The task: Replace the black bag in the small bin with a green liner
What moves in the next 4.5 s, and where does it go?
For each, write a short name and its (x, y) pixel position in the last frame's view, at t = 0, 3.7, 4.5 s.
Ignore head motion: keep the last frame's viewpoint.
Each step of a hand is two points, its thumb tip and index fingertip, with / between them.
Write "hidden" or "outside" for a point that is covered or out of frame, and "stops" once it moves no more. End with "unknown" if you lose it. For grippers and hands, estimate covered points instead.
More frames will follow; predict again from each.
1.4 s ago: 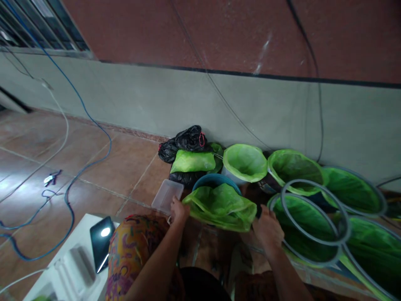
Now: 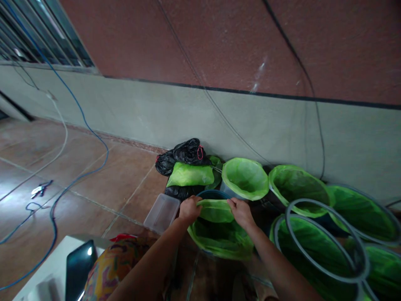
small blue bin: (215, 196) (214, 230) (213, 228)
left hand: (202, 206)/(203, 202) (195, 249)/(195, 243) (189, 229)/(186, 225)
right hand: (228, 200)/(229, 208) (231, 249)/(232, 249) (230, 238)/(234, 235)

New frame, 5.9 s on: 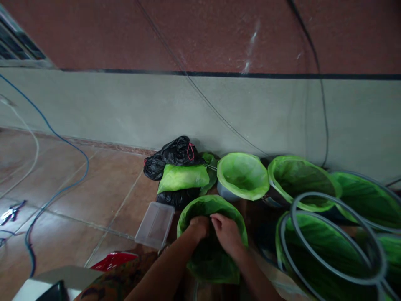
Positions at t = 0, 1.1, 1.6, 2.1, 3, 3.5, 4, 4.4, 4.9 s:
green bin liner: (212, 249) (210, 243) (211, 243) (212, 229) (216, 232) (216, 232) (216, 231) stops
small blue bin: (212, 249) (210, 244) (211, 245) (212, 231) (216, 234) (216, 234) stops
left hand: (211, 229)/(209, 228) (209, 205)/(211, 197) (209, 201)/(208, 199) (202, 198)/(195, 182) (220, 192)/(218, 192) (212, 198)/(212, 189) (191, 206)/(187, 204) (197, 204)/(193, 193) (197, 196)/(199, 198)
right hand: (219, 219)/(215, 216) (235, 229)/(237, 217) (228, 211)/(225, 207) (239, 221)/(238, 221) (235, 203)/(233, 200) (234, 211)/(238, 203) (231, 203)/(231, 201) (243, 211)/(249, 206) (232, 198)/(229, 201)

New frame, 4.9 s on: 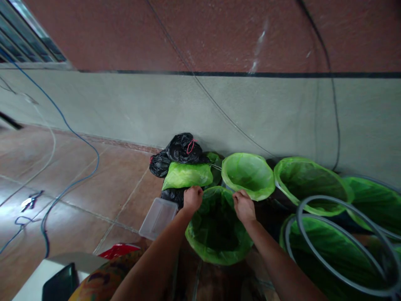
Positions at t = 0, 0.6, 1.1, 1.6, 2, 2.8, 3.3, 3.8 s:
green bin liner: (219, 226) (219, 227) (220, 231) (220, 230) (218, 232) (219, 238) (218, 228) (216, 228)
small blue bin: (219, 228) (219, 229) (220, 233) (220, 232) (218, 234) (220, 239) (218, 230) (216, 230)
left hand: (200, 193)/(202, 195) (210, 184)/(205, 189) (213, 197)/(214, 194) (196, 199)/(186, 193) (194, 186)/(196, 191) (210, 200)/(208, 199) (205, 207)/(200, 191) (197, 185)/(196, 183)
right hand: (235, 197)/(232, 200) (230, 189)/(228, 190) (226, 197)/(221, 191) (239, 206)/(240, 207) (245, 234)/(249, 237) (224, 200)/(225, 202) (232, 203)/(233, 203) (246, 218)/(255, 217)

